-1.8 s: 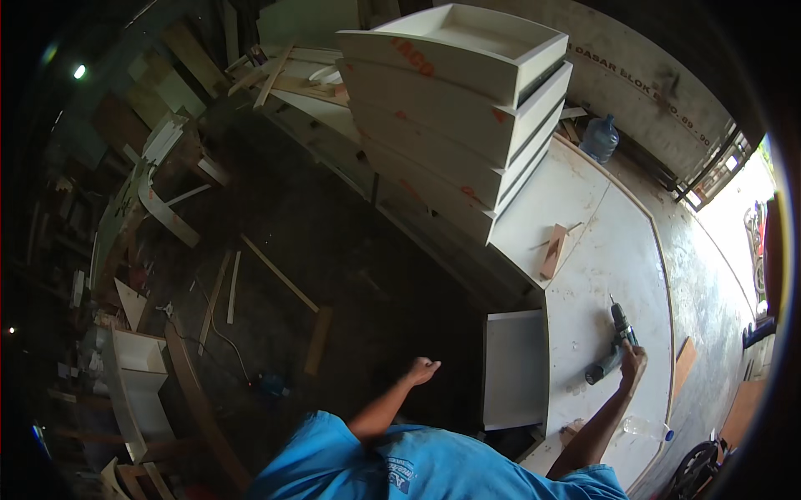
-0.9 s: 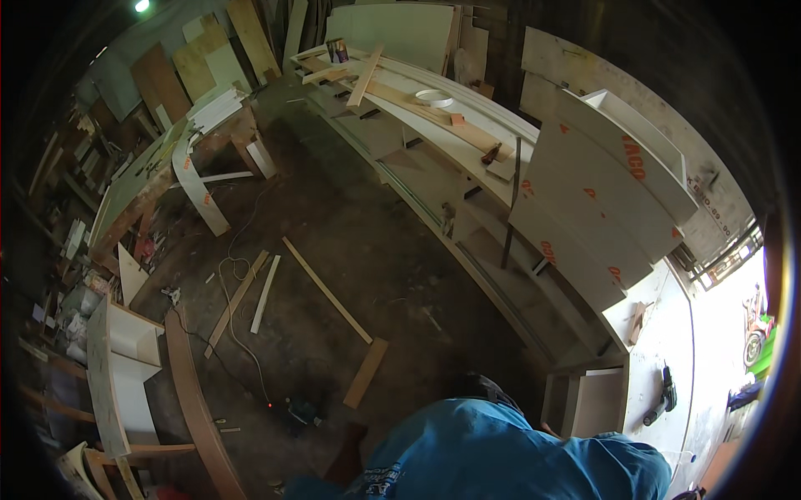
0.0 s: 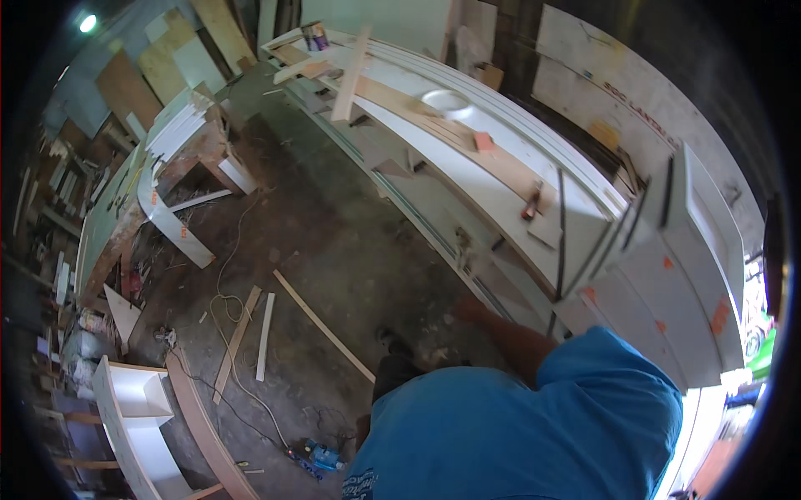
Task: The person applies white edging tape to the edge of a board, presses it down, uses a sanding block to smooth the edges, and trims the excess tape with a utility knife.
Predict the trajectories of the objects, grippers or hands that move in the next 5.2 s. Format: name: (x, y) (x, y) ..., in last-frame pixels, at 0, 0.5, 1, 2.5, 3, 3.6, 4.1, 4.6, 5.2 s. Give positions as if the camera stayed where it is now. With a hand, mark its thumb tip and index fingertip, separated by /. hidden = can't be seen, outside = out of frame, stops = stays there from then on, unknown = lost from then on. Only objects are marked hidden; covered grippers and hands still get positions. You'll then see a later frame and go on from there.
small white board with orange lettering: (300, 67) (300, 67) (300, 67) (300, 67) (289, 72) (289, 60) (285, 92) (307, 116) (350, 146)
left hand: (365, 420)/(368, 422) (299, 330)/(298, 332) (286, 274)/(284, 274) (253, 121)/(256, 127) (266, 90)/(270, 99) (286, 60)/(293, 60) (307, 81)/(315, 85) (333, 101)/(339, 115) (431, 125)/(435, 119)
right hand: (445, 318)/(449, 317) (456, 302)/(459, 300) (376, 228)/(380, 229) (316, 76)/(318, 78) (322, 69)/(326, 69) (295, 78)/(302, 83) (270, 125)/(278, 134) (295, 156)/(305, 165) (336, 194)/(349, 205)

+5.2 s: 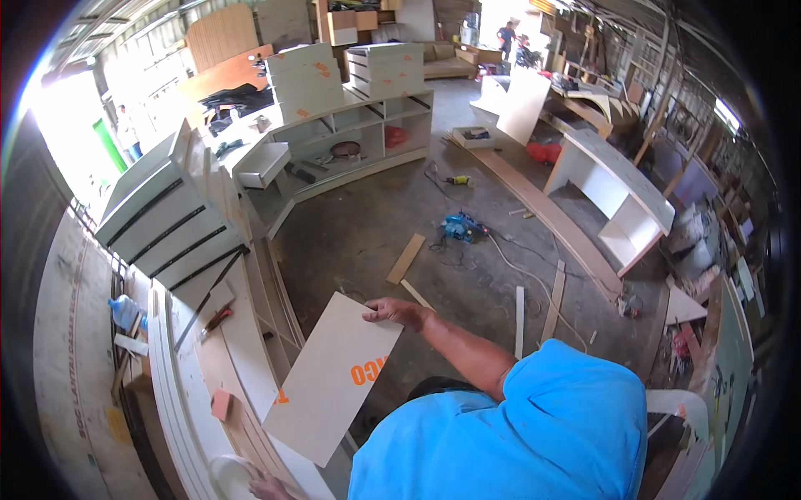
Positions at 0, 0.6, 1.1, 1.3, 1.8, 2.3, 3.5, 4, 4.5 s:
small white board with orange lettering: (334, 377) (275, 377) (267, 391) (253, 383) (260, 367) stops
white edging tape strip: (233, 477) (190, 474) (206, 386) (223, 388) (283, 325) (338, 331) (384, 287) (387, 297) (385, 299)
left hand: (258, 476)/(251, 483) (194, 480)/(189, 477) (216, 412)/(212, 406) (226, 398)/(225, 391) (245, 350)/(252, 350) (211, 368)/(218, 375) (393, 305)/(398, 309) (390, 313)/(392, 323) (389, 314)/(392, 323)
right hand: (362, 317)/(356, 321) (289, 337)/(286, 340) (272, 357)/(270, 351) (247, 357)/(227, 334) (306, 312)/(289, 300) (438, 182)/(426, 196) (377, 263)/(377, 263) (385, 270)/(385, 269) (382, 273)/(382, 271)

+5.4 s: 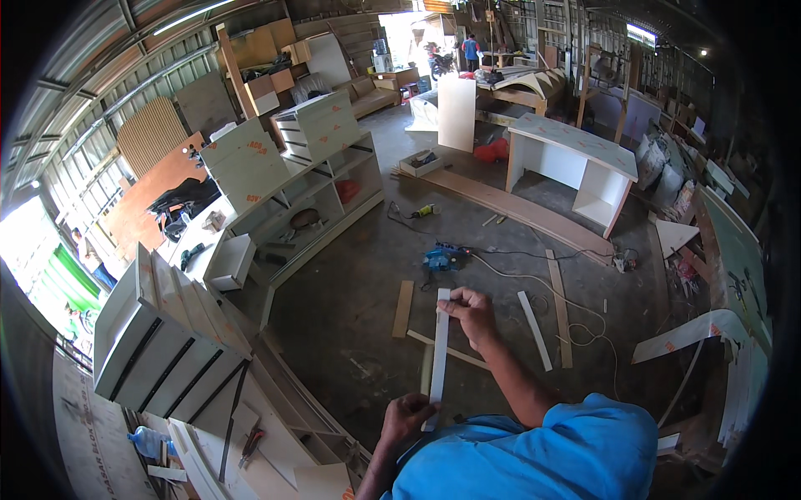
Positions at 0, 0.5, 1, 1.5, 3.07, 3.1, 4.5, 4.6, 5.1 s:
white edging tape strip: (439, 360) (424, 364) (417, 349) (417, 342) (408, 390) (409, 389) (410, 398) (411, 396) (400, 383)
left hand: (438, 406)/(433, 407) (425, 405)/(417, 406) (381, 432)/(375, 434) outside outside outside (352, 477)/(319, 481) stops
right hand: (442, 302)/(444, 301) (422, 336)/(422, 332) (419, 347)/(421, 340) (423, 338)/(419, 328) (409, 374)/(399, 363) (409, 374)/(399, 363) (403, 365)/(394, 356) (403, 363)/(394, 355) (399, 375)/(388, 367)

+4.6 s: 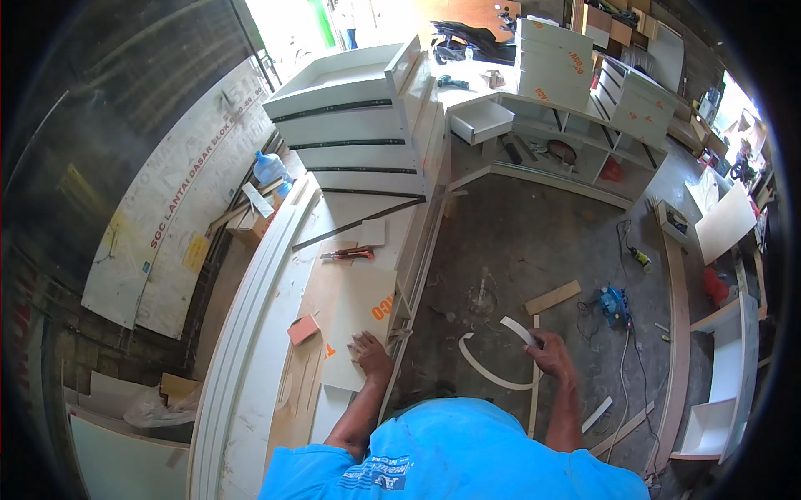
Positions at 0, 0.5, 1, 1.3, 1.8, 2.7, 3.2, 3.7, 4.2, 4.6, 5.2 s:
small white board with orange lettering: (359, 327) (358, 328) (374, 314) stops
white edging tape strip: (498, 372) (507, 356) (460, 363) (490, 386) (539, 384) (610, 385) (604, 391) (597, 383) (608, 395) (593, 406) (587, 412)
left hand: (381, 355)/(361, 331) (387, 358)/(358, 334) (461, 384)/(466, 377) (483, 406)/(478, 413) (531, 404)/(520, 411) (592, 405)/(579, 412) (589, 405)/(577, 414) (580, 397)/(571, 408) (595, 409)/(583, 415) (582, 409)/(570, 416) (580, 417)/(565, 424)
right hand: (528, 349)/(530, 334) (515, 352)/(516, 335) (459, 341)/(459, 340) (510, 361)/(507, 356) (639, 365)/(631, 369) (630, 375)/(629, 365) (620, 379)/(625, 372) (608, 373)/(614, 366) (630, 374)/(623, 383) (611, 402)/(609, 399) (600, 407)/(597, 405)

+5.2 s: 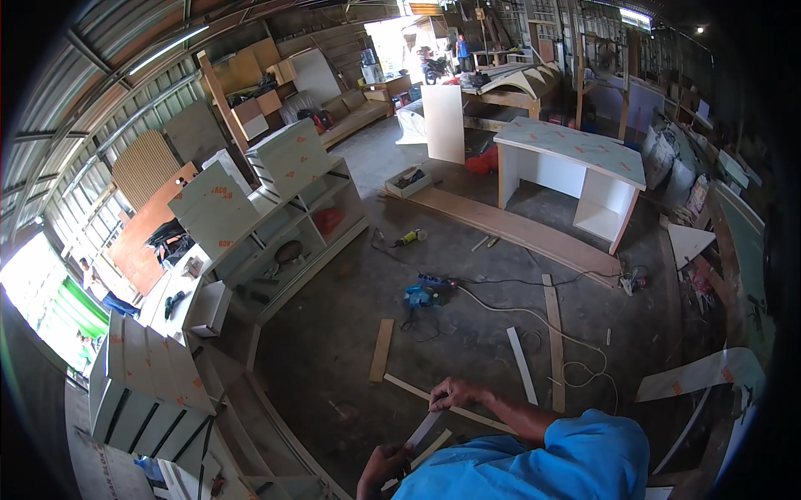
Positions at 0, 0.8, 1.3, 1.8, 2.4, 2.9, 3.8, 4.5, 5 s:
white edging tape strip: (423, 429) (415, 435) (416, 424) (414, 428) (418, 431) (419, 424) (426, 409) (401, 415) (359, 448)
left hand: (411, 444)/(414, 456) (404, 448)/(409, 458) (408, 438)/(414, 446) (408, 439)/(413, 446) (396, 447)/(398, 456) (401, 444)/(403, 452) (409, 435)/(413, 445) (399, 432)/(405, 440) (379, 448)/(387, 456)
right hand: (433, 410)/(432, 409) (475, 339)/(478, 349) (428, 396)/(424, 395) (413, 410)/(410, 407) (430, 413)/(435, 412) (434, 401)/(443, 400) (431, 377)/(438, 383) (434, 372)/(438, 373) (356, 415)/(363, 411)

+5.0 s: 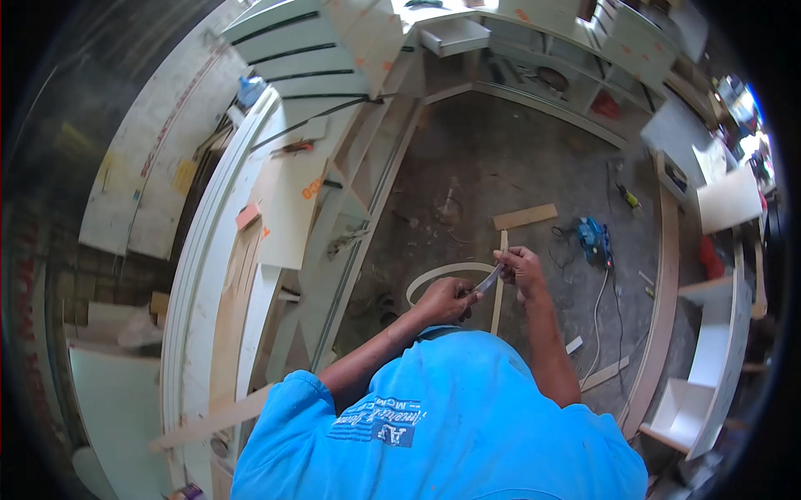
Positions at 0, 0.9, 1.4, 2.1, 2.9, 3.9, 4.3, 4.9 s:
small white board with orange lettering: (290, 210) (290, 210) (290, 210) (304, 221) (311, 224) (302, 218) stops
white edging tape strip: (466, 270) (291, 275) (244, 266) (248, 265) (232, 261) (258, 241) (263, 251) (275, 256)
left hand: (481, 294)/(472, 304) (264, 302)/(266, 300) (277, 316)/(278, 311) (275, 269)/(278, 276) (250, 275)/(251, 273) (296, 269)/(294, 270) (298, 276)/(292, 281) (306, 286)/(307, 287)
right hand: (501, 249)/(505, 253) (345, 197)/(346, 185) (293, 216)/(299, 209) (322, 193)/(337, 194) (322, 215)/(331, 212) (320, 184)/(324, 186) (340, 178)/(344, 179) (343, 178)/(347, 178)

